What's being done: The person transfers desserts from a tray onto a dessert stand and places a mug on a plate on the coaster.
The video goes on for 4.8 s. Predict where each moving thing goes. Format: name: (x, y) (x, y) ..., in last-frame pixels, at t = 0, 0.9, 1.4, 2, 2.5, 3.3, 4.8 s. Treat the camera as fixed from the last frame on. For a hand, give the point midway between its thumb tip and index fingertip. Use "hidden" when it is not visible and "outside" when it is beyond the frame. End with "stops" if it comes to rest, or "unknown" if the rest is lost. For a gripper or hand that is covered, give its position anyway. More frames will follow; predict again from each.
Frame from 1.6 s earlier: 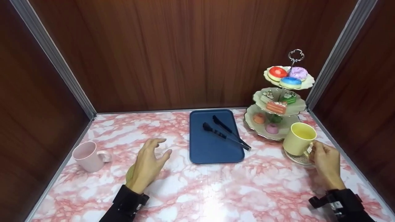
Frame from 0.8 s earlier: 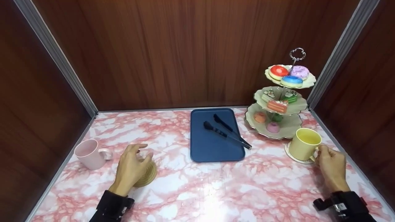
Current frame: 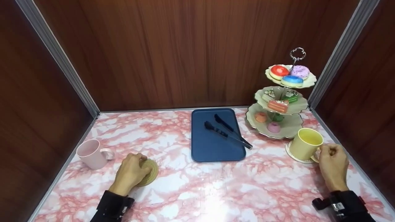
round tan woven coaster: (145, 172) (151, 171) (157, 171) (166, 174) (173, 174) (186, 176) (216, 181)
left hand: (151, 161) (157, 163) (162, 163) (171, 167) (175, 170) (188, 175) (221, 178)
right hand: (326, 144) (315, 132) (294, 137) (270, 147) (251, 155) (227, 164) (222, 177)

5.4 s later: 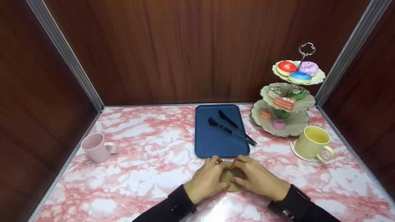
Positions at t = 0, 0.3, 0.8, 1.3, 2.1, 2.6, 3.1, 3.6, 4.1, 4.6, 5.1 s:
round tan woven coaster: (230, 176) (235, 175) (243, 172) (252, 170) (265, 160) (269, 154) (270, 151) stops
left hand: (231, 173) (232, 173) (232, 169) (229, 163) (218, 155) (202, 149) (184, 141) (164, 136) (140, 133) (115, 132) (100, 136)
right hand: (234, 173) (240, 172) (246, 169) (254, 167) (268, 157) (273, 152) (275, 150) (273, 146) (266, 140) (259, 138) (249, 136)

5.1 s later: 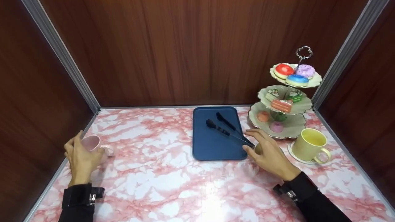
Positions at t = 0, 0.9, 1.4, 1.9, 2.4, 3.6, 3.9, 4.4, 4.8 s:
pink mug: (93, 148) (92, 150) (96, 147) (110, 141) (129, 137) (175, 136) (183, 138) (194, 140) (203, 140)
left hand: (96, 138) (98, 147) (101, 145) (115, 139) (134, 134) (178, 136) (185, 138) (197, 141) (206, 141)
right hand: (248, 139) (226, 138) (218, 138) (210, 139) (202, 142) (196, 145) (199, 148) (207, 151) (215, 152)

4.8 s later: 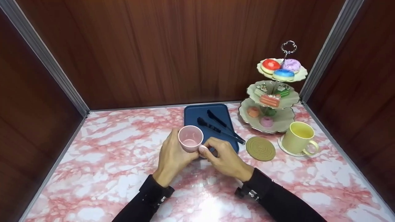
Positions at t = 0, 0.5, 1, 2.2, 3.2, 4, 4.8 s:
pink mug: (191, 139) (200, 139) (210, 138) (235, 139) (255, 134) (262, 134) (263, 137)
left hand: (196, 139) (205, 140) (214, 138) (222, 142) (212, 141) (192, 141) (177, 142)
right hand: (205, 150) (214, 150) (225, 150) (251, 146) (270, 142) (276, 141) (277, 143)

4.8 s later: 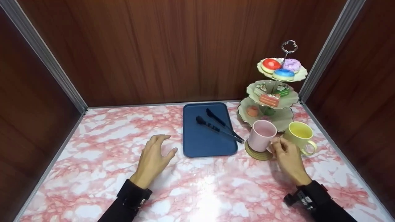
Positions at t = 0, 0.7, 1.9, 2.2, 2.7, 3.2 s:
right hand: (276, 143) (276, 144) (276, 143) (279, 140) (279, 136) (268, 138)

